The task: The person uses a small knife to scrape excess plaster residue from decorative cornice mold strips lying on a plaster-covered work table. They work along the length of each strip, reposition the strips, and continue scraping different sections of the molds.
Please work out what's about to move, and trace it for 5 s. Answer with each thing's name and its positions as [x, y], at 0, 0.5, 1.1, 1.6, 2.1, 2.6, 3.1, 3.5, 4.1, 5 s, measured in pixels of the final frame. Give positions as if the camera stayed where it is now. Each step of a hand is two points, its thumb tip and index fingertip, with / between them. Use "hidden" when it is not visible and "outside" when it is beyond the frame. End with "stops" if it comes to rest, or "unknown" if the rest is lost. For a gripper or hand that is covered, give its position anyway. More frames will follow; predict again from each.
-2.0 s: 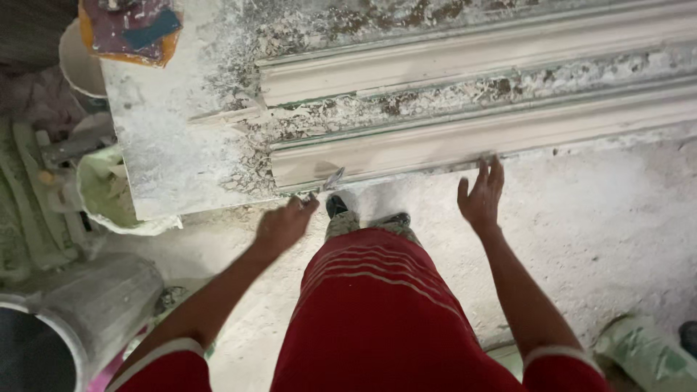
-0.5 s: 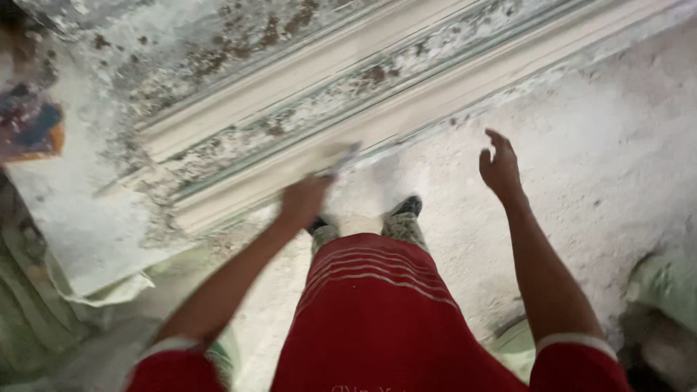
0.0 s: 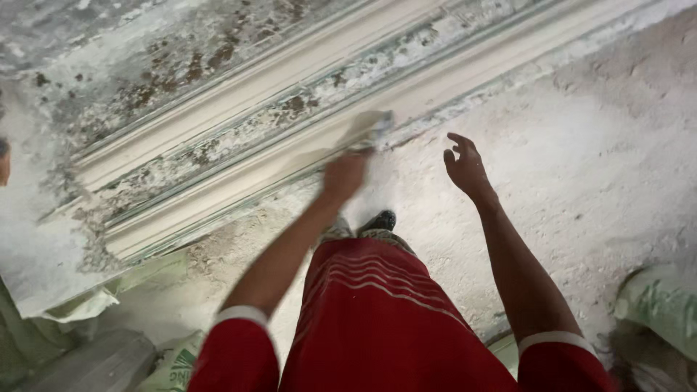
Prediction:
small plaster-coated knife: [371, 139] [438, 112] [462, 108] [421, 121] [523, 66] [615, 30] [670, 7] [647, 22] [637, 21] outside
left hand: [362, 161]/[371, 149] [432, 134]/[426, 139] [452, 131]/[456, 123] [420, 142]/[427, 128] [523, 80]/[513, 89] [611, 48]/[607, 42] [674, 15]/[650, 31] [650, 38]/[628, 44] [638, 47]/[635, 39] outside
right hand: [440, 146]/[446, 125] [469, 135]/[475, 117] [506, 101]/[524, 76] [582, 72]/[604, 42] [653, 30]/outside [696, 15]/outside outside outside outside outside

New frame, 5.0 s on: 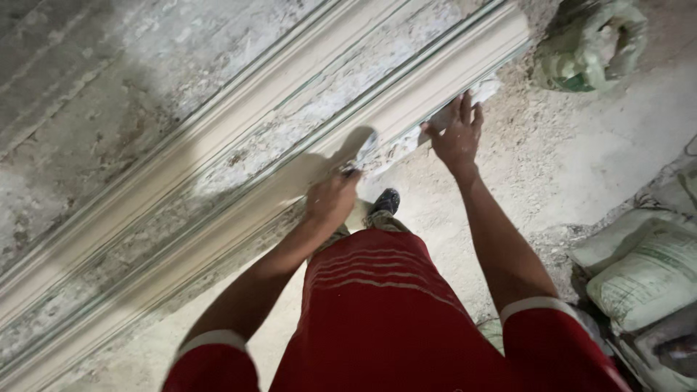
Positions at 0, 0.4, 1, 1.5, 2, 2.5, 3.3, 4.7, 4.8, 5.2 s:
small plaster-coated knife: [359, 156] [366, 153] [396, 132] [408, 126] [449, 99] [538, 37] [261, 285] outside outside outside
left hand: [355, 182]/[366, 168] [365, 172]/[376, 159] [395, 153]/[401, 145] [412, 142]/[418, 133] [468, 105]/[467, 104] [549, 45]/[538, 53] [274, 291]/[257, 288] outside outside outside
right hand: [409, 116]/[459, 79] [412, 116]/[462, 75] [448, 103]/[480, 64] [467, 69]/[516, 33] [472, 61]/[507, 32] [473, 60]/[486, 46] [330, 160]/[326, 145] outside outside outside

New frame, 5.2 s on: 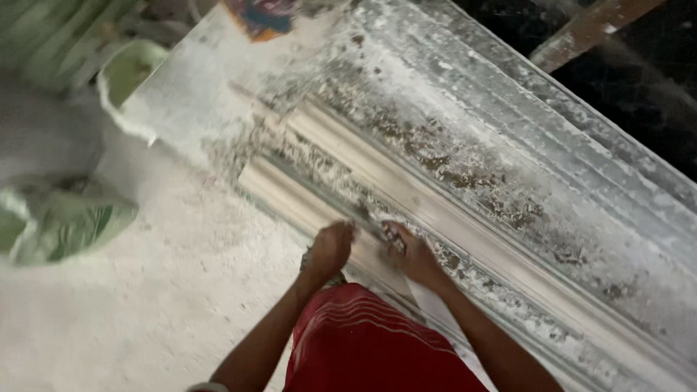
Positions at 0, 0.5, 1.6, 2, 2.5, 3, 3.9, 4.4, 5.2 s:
small plaster-coated knife: [381, 229] [397, 184] [370, 167] [354, 154] [313, 126] [326, 122] [315, 120] [366, 156] [359, 162]
left hand: [349, 226]/[352, 224] [378, 183]/[386, 168] [349, 164]/[348, 156] [333, 159]/[334, 152] [308, 140]/[310, 130] [316, 147]/[303, 125] [309, 128]/[319, 122] [348, 156]/[362, 155] [333, 157]/[348, 160]
right hand: [385, 243]/[386, 219] [399, 191]/[400, 181] [359, 159]/[362, 155] [351, 156]/[349, 149] [319, 132]/[319, 132] [329, 135]/[338, 132] [468, 279]/[490, 278] [474, 286]/[504, 292] [469, 287]/[499, 291]

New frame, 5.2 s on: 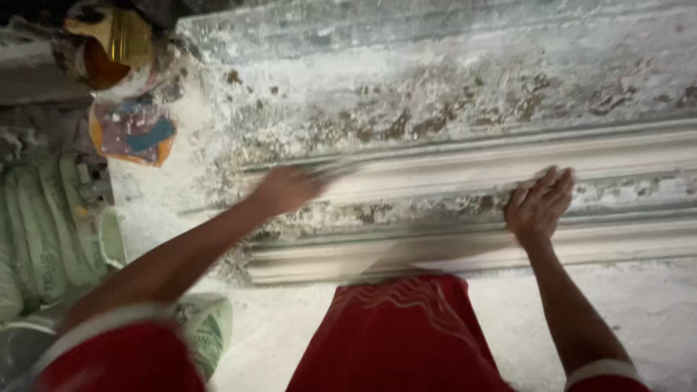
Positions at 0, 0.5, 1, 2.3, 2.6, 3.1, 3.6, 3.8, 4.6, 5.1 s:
small plaster-coated knife: [332, 172] [360, 166] [353, 168] [382, 160] [456, 153] [414, 149] [493, 157] [417, 153] [449, 151] [484, 141]
left hand: [307, 190]/[322, 178] [339, 185]/[353, 173] [328, 177]/[346, 171] [361, 171]/[372, 160] [428, 159]/[446, 150] [391, 160]/[405, 151] [457, 163]/[463, 156] [410, 157]/[415, 147] [429, 158]/[425, 153] [471, 145]/[450, 158]
right hand: [523, 185]/[557, 167] [521, 186]/[556, 169] [517, 190]/[551, 172] [511, 197]/[543, 181] [507, 199]/[541, 182] [506, 195]/[540, 178] [506, 195]/[539, 177] [505, 198]/[537, 182] [503, 193]/[535, 176] [502, 189]/[533, 173]

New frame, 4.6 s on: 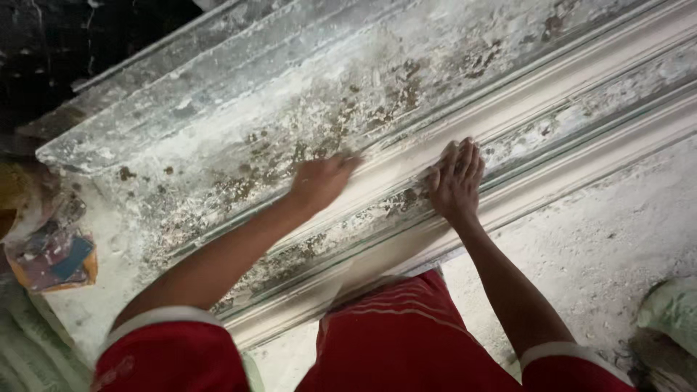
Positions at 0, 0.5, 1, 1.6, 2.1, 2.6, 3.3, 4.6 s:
small plaster-coated knife: [365, 155] [395, 131] [469, 89] [481, 99] [464, 110] [433, 123] [574, 31] outside
left hand: [348, 169]/[346, 163] [385, 140]/[372, 157] [443, 110]/[442, 106] [454, 126]/[454, 120] [460, 126]/[462, 115] [422, 134]/[432, 117] [576, 40]/[567, 38] outside
right hand: [435, 169]/[457, 142] [432, 167]/[454, 140] [417, 177]/[437, 148] [552, 109]/[584, 77] [551, 110]/[582, 80] [554, 108]/[584, 78] [616, 86]/[620, 66] [676, 48]/outside

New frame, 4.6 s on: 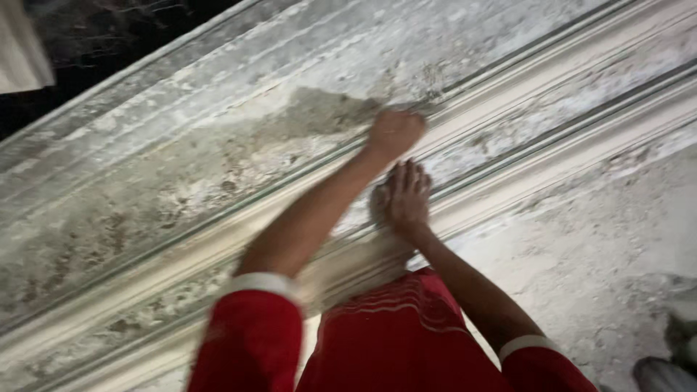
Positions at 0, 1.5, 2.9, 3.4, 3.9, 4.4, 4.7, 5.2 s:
small plaster-coated knife: [428, 112] hidden [488, 71] [553, 43] [548, 46] [560, 36] [524, 56] [560, 38]
left hand: [414, 123]/[410, 120] [365, 127]/[361, 134] [474, 84]/[465, 87] [534, 59]/[535, 49] [532, 58]/[513, 71] [536, 47]/[538, 41] [512, 66]/[518, 53] [542, 51]/[550, 40]
right hand: [383, 191]/[398, 163] [501, 123]/[525, 96] [613, 65]/[628, 40] [614, 71]/[629, 47] [615, 73]/[634, 43] [615, 76]/[636, 45] [608, 80]/[629, 47] [608, 79]/[622, 55]

